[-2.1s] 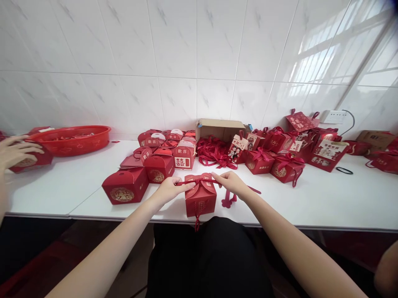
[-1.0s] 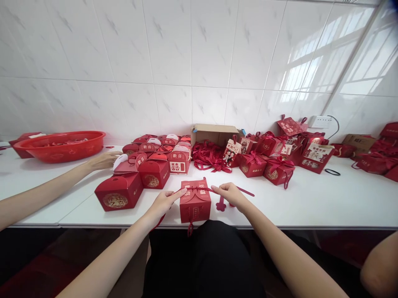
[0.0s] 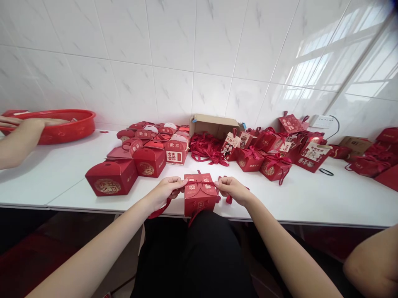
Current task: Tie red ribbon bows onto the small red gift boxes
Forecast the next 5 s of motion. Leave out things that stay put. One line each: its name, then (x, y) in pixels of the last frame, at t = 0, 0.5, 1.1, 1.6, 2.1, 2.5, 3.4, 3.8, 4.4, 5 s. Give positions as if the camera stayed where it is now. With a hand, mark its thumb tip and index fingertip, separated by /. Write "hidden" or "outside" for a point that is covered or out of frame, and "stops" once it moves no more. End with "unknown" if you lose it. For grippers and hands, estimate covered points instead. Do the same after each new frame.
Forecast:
red satin ribbon: (200, 182) (203, 182) (212, 169) (203, 175) (201, 173) (201, 172) (197, 175) (198, 177) (199, 177) (196, 180)
left hand: (190, 181)/(177, 188) (190, 178)/(183, 173) (205, 168)/(200, 154) (198, 170)/(194, 160) (192, 177)/(179, 187) (217, 151)/(212, 156) (199, 178)/(197, 179) (197, 180)/(198, 179) (199, 178)/(197, 172) (195, 177)/(196, 178)
right hand: (214, 183)/(221, 192) (223, 183)/(226, 192) (223, 172)/(220, 172) (202, 172)/(202, 176) (202, 175)/(200, 177) (199, 178)/(201, 185) (200, 174)/(206, 173) (203, 180)/(200, 179) (198, 171)/(195, 177) (210, 180)/(206, 169)

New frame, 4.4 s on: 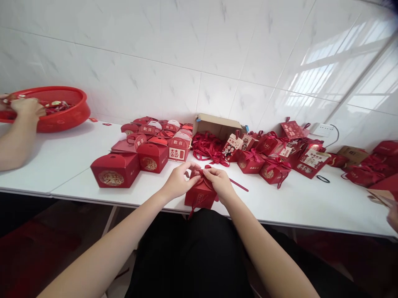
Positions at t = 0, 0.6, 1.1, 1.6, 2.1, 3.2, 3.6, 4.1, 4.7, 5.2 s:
red gift box with white label and cord handle: (201, 194) (195, 196) (195, 196) (192, 196) stops
red satin ribbon: (201, 174) (199, 177) (196, 176) (187, 178) (187, 179) (185, 185) (193, 180) (195, 177) (198, 180) (195, 181)
left hand: (201, 175)/(200, 169) (198, 174)/(198, 175) (192, 174)/(195, 176) (185, 174)/(186, 175) (192, 168)/(191, 171) (194, 174)/(188, 179) (199, 175)/(195, 180) (198, 179)/(187, 181) (197, 177)/(191, 179) (197, 181)/(194, 181)
right hand: (201, 169)/(197, 174) (212, 178)/(209, 167) (204, 176)/(196, 173) (207, 185)/(190, 178) (206, 186)/(188, 183) (204, 188)/(188, 189) (207, 179)/(196, 177) (208, 173)/(200, 174) (210, 181)/(205, 176) (211, 179)/(206, 180)

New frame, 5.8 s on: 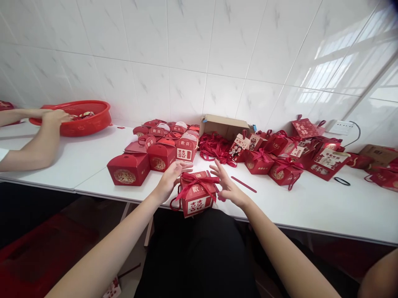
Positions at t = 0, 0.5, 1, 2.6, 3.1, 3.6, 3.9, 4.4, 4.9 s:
red gift box with white label and cord handle: (197, 196) (229, 179) (280, 174) (294, 173) stops
red satin ribbon: (198, 181) (233, 163) (288, 164) (300, 164) stops
red gift box with gold emblem: (129, 169) (129, 169) (129, 169) (190, 181) (190, 182) (191, 184) (191, 184) (192, 186) (192, 188)
red satin ribbon: hidden hidden hidden hidden (225, 158) (273, 182) (232, 198) (226, 200) (216, 193)
left hand: (183, 167)/(186, 169) (184, 177)/(182, 176) (184, 177)/(182, 178) (189, 190)/(179, 166) (186, 192)/(178, 167) (179, 185)/(177, 160) (190, 178)/(196, 164) (194, 176)/(199, 170) (194, 161)/(195, 164)
right hand: (214, 191)/(214, 162) (237, 188)/(254, 159) (276, 176)/(303, 170) (219, 164)/(218, 163) (227, 154)/(226, 157) (280, 134)/(275, 133) (210, 163)/(212, 163) (201, 168)/(201, 165) (198, 162)/(198, 163)

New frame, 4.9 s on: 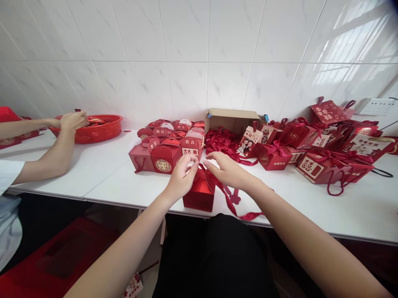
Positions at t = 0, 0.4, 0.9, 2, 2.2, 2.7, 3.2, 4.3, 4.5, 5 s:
red satin ribbon: (226, 197) (223, 180) (195, 170) (192, 170) (195, 172) (200, 172) (204, 171) (204, 175) (203, 175) (212, 172)
left hand: (200, 162)/(200, 165) (194, 178)/(189, 170) (184, 174)/(180, 168) (182, 170)/(180, 175) (170, 186)/(165, 189) (191, 162)/(188, 177) (190, 173)/(188, 174) (182, 195)/(189, 184) (182, 199)/(186, 193) (182, 183)/(182, 173)
right hand: (204, 163)/(204, 163) (220, 136)/(218, 149) (194, 169)/(196, 179) (193, 164)/(193, 167) (218, 168)/(215, 162) (221, 177)/(222, 182) (224, 171)/(229, 179) (238, 175)/(232, 172) (247, 188)/(239, 182) (233, 195)/(236, 193)

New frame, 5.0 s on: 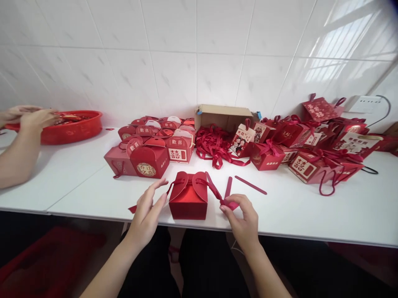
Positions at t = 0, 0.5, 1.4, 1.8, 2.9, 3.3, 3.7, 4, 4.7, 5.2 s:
red satin ribbon: (199, 180) (202, 181) (195, 182) (193, 180) (191, 181) (190, 183) (190, 185) (190, 185) (184, 185) (181, 188)
left hand: (163, 195)/(165, 182) (180, 178)/(177, 187) (168, 206)/(166, 210) (164, 182)/(167, 174) (159, 177)/(163, 178) (153, 180)/(155, 184) (153, 184)/(156, 187) (150, 186)/(147, 188) (132, 138)/(132, 135) (154, 108)/(161, 113)
right hand: (223, 205)/(226, 203) (224, 198)/(224, 210) (232, 196)/(233, 191) (217, 190)/(228, 174) (218, 177)/(223, 172) (220, 182)/(223, 182) (225, 185)/(226, 186) (224, 185)/(225, 187) (238, 144)/(236, 142) (216, 100)/(207, 118)

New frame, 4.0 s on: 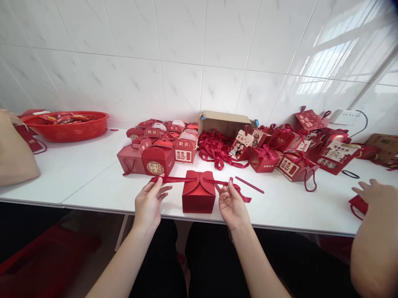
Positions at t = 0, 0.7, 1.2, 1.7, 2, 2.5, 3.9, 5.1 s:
red satin ribbon: (200, 180) (200, 175) (204, 174) (205, 175) (205, 174) (205, 151) (200, 180) (200, 181)
left hand: (166, 178)/(162, 181) (162, 135)/(160, 133) (187, 113)/(190, 117) (191, 116)/(195, 116) (191, 113)/(194, 114) (208, 131)/(201, 117) (182, 175)/(180, 172) (193, 182)/(175, 184)
right hand: (229, 180)/(230, 182) (245, 144)/(242, 142) (234, 110)/(224, 122) (232, 106)/(221, 118) (233, 105)/(222, 117) (215, 128)/(207, 128) (234, 174)/(229, 170) (214, 179)/(222, 187)

